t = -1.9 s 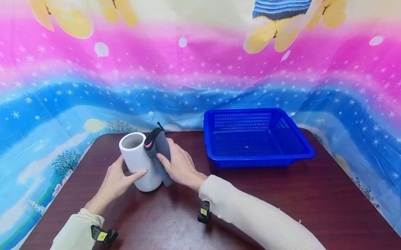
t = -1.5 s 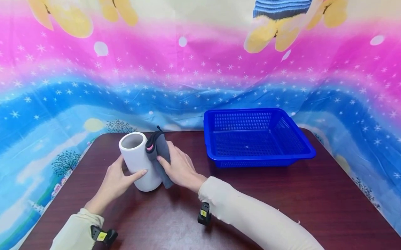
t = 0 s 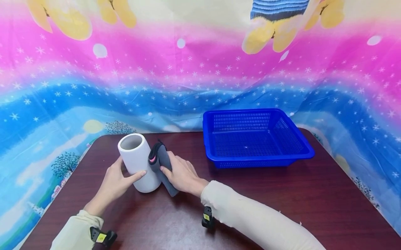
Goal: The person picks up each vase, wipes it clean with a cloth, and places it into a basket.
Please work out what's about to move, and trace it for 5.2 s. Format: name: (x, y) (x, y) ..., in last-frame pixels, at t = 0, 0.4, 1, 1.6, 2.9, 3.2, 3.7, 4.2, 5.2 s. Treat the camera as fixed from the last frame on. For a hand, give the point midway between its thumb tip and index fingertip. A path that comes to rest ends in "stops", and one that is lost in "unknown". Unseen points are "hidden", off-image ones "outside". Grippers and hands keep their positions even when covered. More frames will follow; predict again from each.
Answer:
dark gray cloth: (163, 163) (165, 167) (167, 172) (169, 175) (175, 181) (179, 180) (179, 170) (176, 160) (164, 148)
right hand: (163, 162) (165, 167) (169, 173) (172, 176) (178, 181) (181, 179) (182, 168) (179, 159) (166, 146)

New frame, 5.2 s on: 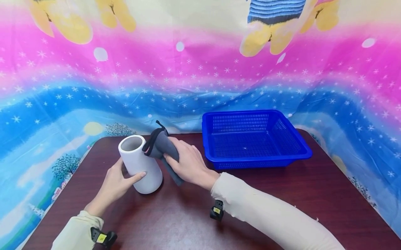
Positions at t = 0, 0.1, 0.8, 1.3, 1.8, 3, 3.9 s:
dark gray cloth: (164, 149) (162, 148) (154, 150) (154, 151) (155, 154) (158, 159) (160, 164)
right hand: (165, 147) (164, 147) (155, 148) (155, 149) (156, 153) (158, 158) (161, 163)

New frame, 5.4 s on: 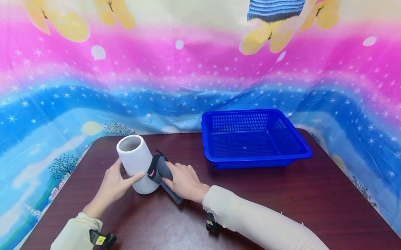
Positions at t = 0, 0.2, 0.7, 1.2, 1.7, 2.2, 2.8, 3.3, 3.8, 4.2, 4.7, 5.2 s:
dark gray cloth: (163, 174) (164, 175) (168, 181) (170, 183) (172, 183) (175, 183) (176, 183) (175, 176) (173, 167) (169, 162) (164, 159) (154, 155)
right hand: (164, 172) (166, 174) (170, 182) (173, 184) (176, 184) (178, 184) (179, 182) (178, 174) (175, 166) (172, 161) (165, 156) (155, 152)

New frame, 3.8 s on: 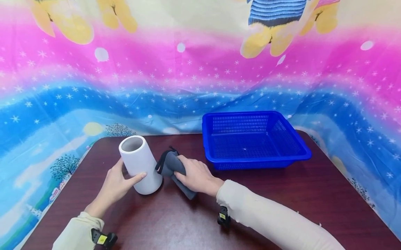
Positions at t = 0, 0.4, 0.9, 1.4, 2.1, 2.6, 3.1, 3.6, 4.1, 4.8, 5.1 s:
dark gray cloth: (174, 168) (171, 163) (166, 160) (156, 156) (155, 157) (156, 158) (157, 160) (159, 165) (160, 168) (162, 172) (163, 173)
right hand: (176, 167) (173, 161) (167, 157) (158, 153) (154, 153) (155, 155) (156, 158) (158, 162) (160, 165) (162, 169) (162, 170)

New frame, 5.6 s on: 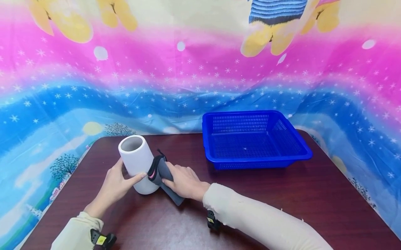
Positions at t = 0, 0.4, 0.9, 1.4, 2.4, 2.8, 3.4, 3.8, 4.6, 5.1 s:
dark gray cloth: (164, 176) (166, 179) (168, 181) (170, 183) (173, 183) (174, 184) (177, 183) (177, 179) (176, 168) (174, 161)
right hand: (164, 173) (167, 179) (170, 183) (173, 185) (177, 185) (177, 184) (179, 182) (179, 177) (178, 166) (175, 159)

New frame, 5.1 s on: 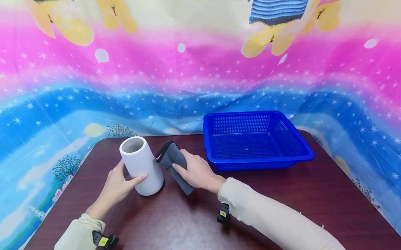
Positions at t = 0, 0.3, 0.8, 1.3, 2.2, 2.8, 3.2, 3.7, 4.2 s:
dark gray cloth: (175, 162) (173, 160) (163, 154) (156, 154) (156, 157) (156, 157) (157, 160) (159, 164) (161, 168)
right hand: (176, 160) (172, 156) (164, 150) (156, 151) (155, 155) (155, 157) (156, 159) (158, 162) (159, 167)

